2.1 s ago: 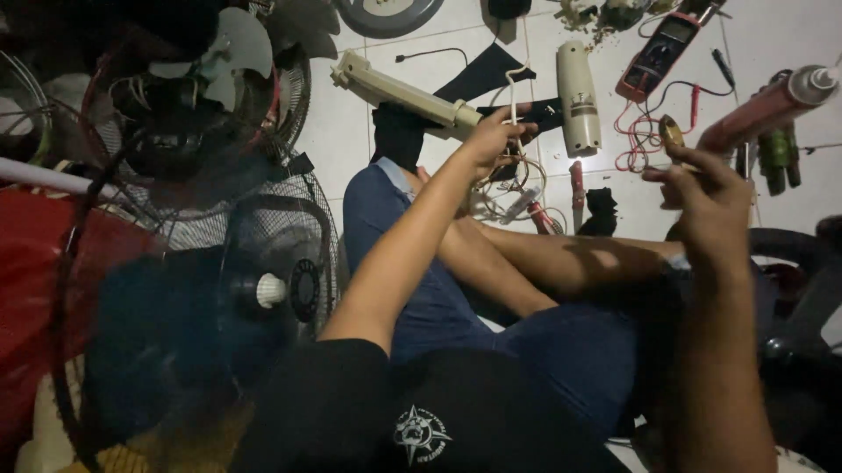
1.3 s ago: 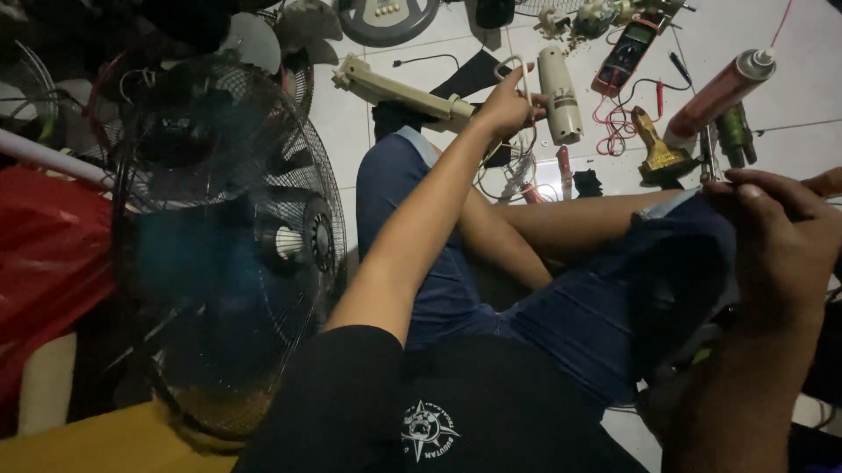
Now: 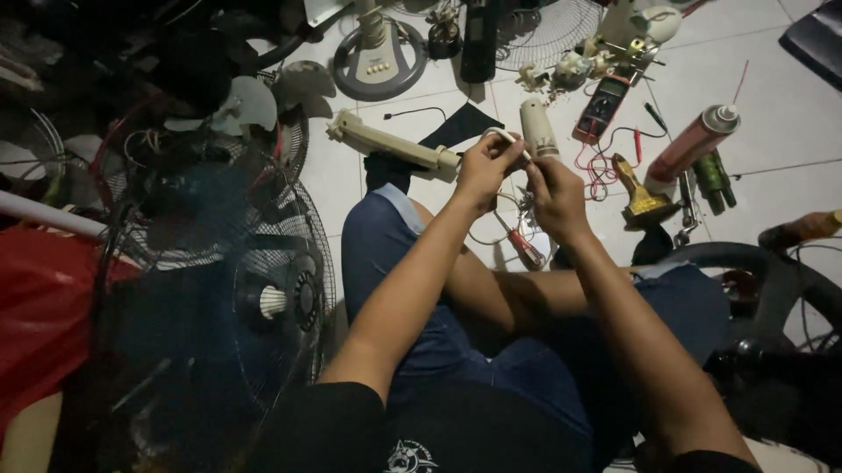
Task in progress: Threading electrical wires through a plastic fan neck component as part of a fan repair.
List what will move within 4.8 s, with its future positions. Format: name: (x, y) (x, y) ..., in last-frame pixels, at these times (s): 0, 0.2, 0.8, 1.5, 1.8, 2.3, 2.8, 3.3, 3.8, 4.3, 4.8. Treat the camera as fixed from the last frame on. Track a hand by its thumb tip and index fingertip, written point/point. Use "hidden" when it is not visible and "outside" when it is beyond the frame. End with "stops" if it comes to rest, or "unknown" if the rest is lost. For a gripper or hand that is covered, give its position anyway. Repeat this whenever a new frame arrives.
white sleeved fan wire with switch block: (508, 137) (511, 138) (475, 103) (463, 118) (464, 117) (464, 117) (468, 115) (461, 118) (468, 122) (468, 126) (470, 119)
left hand: (523, 140)/(519, 136) (502, 123)/(510, 121) (487, 132)/(484, 113) (465, 145)/(478, 148) (460, 140)/(471, 145) (460, 137)/(466, 142) (464, 131)/(469, 140) (459, 132)/(465, 140) (463, 131)/(470, 143) (466, 133)/(473, 145) (466, 128)/(471, 137)
right hand: (528, 167)/(523, 166) (528, 160)/(519, 162) (498, 167)/(495, 174) (496, 168)/(493, 176) (495, 167)/(490, 177) (496, 165)/(491, 173) (495, 161)/(490, 168) (494, 164)/(489, 171) (502, 177)/(495, 182) (504, 183)/(496, 187) (498, 172)/(491, 180)

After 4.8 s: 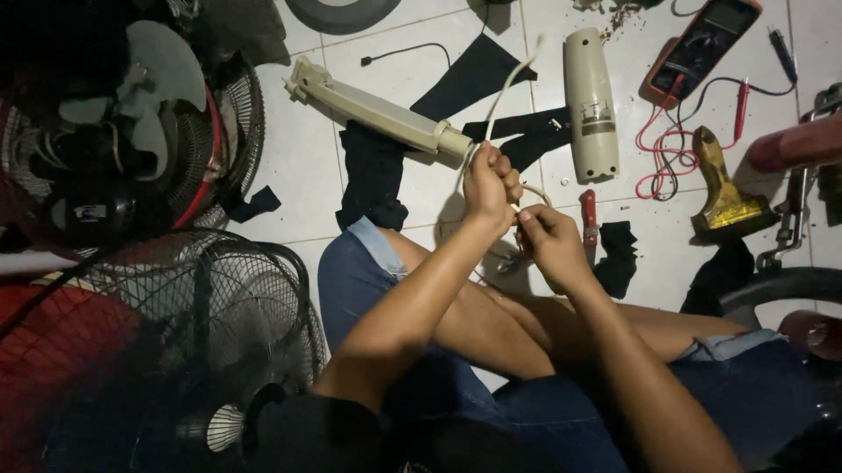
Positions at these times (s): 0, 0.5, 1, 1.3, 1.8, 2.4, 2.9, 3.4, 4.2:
white sleeved fan wire with switch block: (489, 129) (492, 130) (488, 155) (485, 146) (470, 141) (444, 154) (436, 164) (424, 179) (419, 186)
left hand: (483, 143)/(489, 162) (492, 150)/(508, 143) (482, 130)/(501, 128) (475, 125)/(492, 113) (461, 109)/(477, 104) (412, 88)/(437, 114) (387, 80)/(411, 77) (356, 84)/(383, 103) (352, 89)/(361, 65)
right hand: (525, 215)/(514, 225) (522, 222)/(514, 230) (520, 261)/(516, 272) (517, 283)/(508, 295) (515, 290)/(513, 302) (514, 306)/(515, 316) (518, 302)/(525, 319) stops

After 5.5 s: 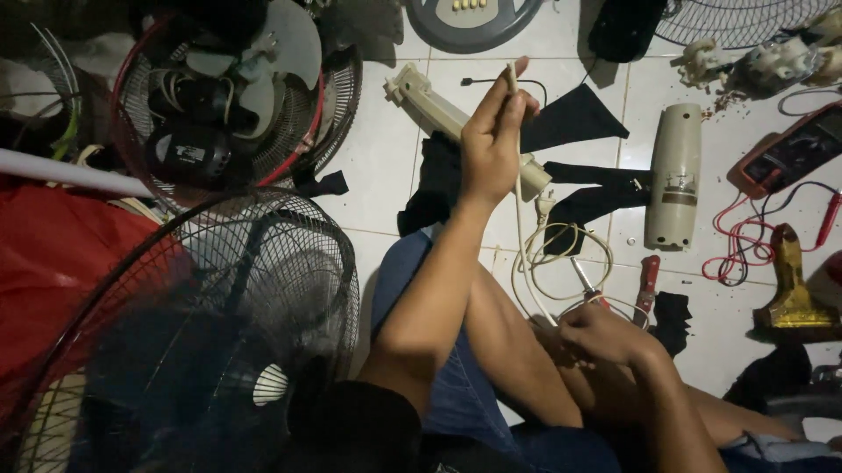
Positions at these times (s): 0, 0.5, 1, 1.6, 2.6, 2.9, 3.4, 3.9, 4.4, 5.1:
white sleeved fan wire with switch block: (518, 200) (520, 222) (520, 222) (529, 198) (504, 199) (511, 196) (501, 204) (503, 208) (510, 205) (518, 209)
left hand: (522, 104)/(524, 68) (537, 122)/(558, 119) (540, 122)/(562, 118) (531, 108)/(540, 82) (468, 96)/(478, 83) (476, 93)/(488, 74) (479, 106)/(494, 93) (500, 104)/(511, 85) (507, 99)/(523, 81) (518, 108)/(528, 84)

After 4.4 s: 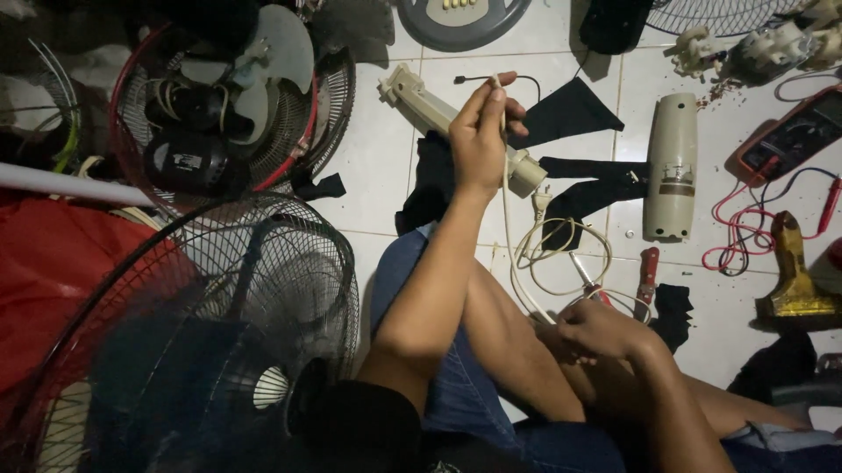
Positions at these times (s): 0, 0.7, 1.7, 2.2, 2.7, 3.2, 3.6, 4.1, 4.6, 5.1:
white sleeved fan wire with switch block: (505, 200) (514, 204) (510, 208) (506, 214) (512, 257) (522, 284) (514, 289) (533, 213) (566, 187) (565, 175)
left hand: (498, 93)/(514, 75) (510, 102)/(519, 77) (520, 107)/(529, 89) (526, 112)/(531, 91) (596, 191)/(595, 168) (619, 260)/(612, 239) (614, 236)/(606, 222) (568, 115)/(569, 105) (569, 187)/(539, 193) (542, 185)/(565, 194)
right hand: (564, 330)/(569, 352) (564, 332)/(570, 354) (565, 333)/(569, 354) (567, 334)/(570, 354) (552, 331)/(556, 341) (551, 332)/(560, 346) (549, 333)/(556, 343) (562, 329)/(565, 343) (580, 283)/(568, 285) (581, 267)/(570, 272)

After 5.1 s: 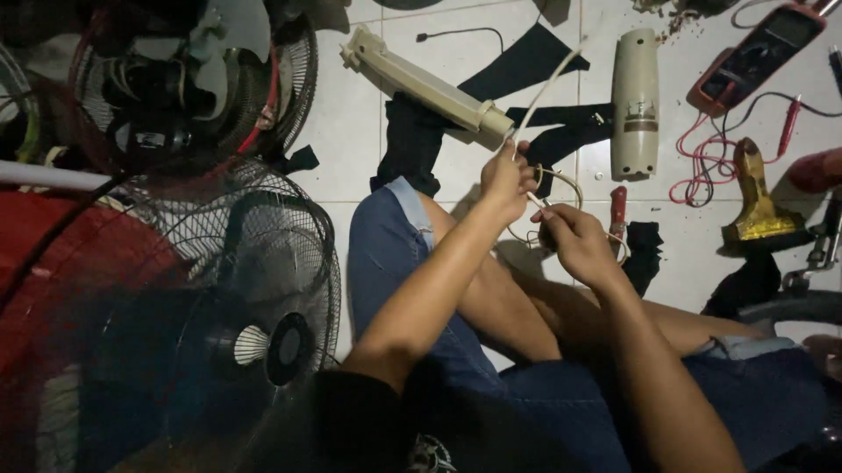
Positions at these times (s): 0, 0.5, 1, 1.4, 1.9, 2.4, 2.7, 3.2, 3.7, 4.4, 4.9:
white sleeved fan wire with switch block: (522, 126) (520, 124) (512, 120) (516, 121) (507, 122) (510, 123) (511, 123) (546, 139) (548, 135) (559, 133) (548, 123)
left hand: (504, 140)/(526, 146) (507, 141)/(524, 146) (504, 137)/(510, 145) (507, 139)/(513, 149) (500, 145)/(507, 154) (501, 151)/(508, 157) (508, 147)/(519, 148) (545, 171)/(556, 177) (541, 162)/(553, 176) (546, 167)/(559, 180) (540, 143)/(554, 151)
right hand: (545, 214)/(536, 221) (549, 208)/(538, 217) (542, 209)/(530, 219) (545, 207)/(534, 215) (545, 207)/(529, 214) (546, 204)/(528, 215) (540, 209)/(527, 220) (542, 231)/(537, 235) (555, 233)/(546, 235) (562, 235)/(553, 232) (566, 217)/(553, 225)

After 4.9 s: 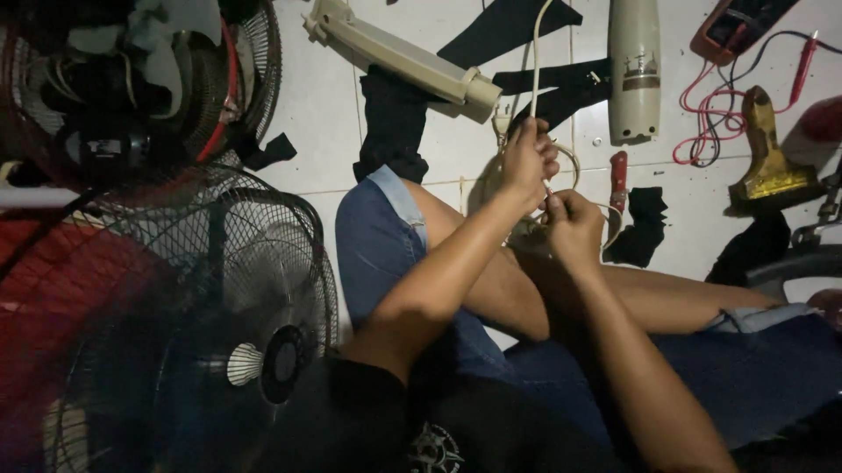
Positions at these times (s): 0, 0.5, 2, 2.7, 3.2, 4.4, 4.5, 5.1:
white sleeved fan wire with switch block: (534, 100) (534, 101) (561, 99) (489, 79) (540, 168) (553, 236) (554, 237) (564, 215)
left hand: (527, 121)/(542, 129) (528, 134)/(537, 142) (590, 158)/(590, 142) outside (605, 87)/(637, 80) (631, 118)/(660, 112) (625, 123)/(653, 113) (644, 106)/(629, 166)
right hand: (558, 199)/(545, 208) (559, 199)/(546, 207) (573, 184)/(568, 190) (538, 223)/(535, 242) (651, 84)/(649, 40) (720, 12)/(673, 43) (703, 16)/(662, 49) (686, 42)/(644, 84)

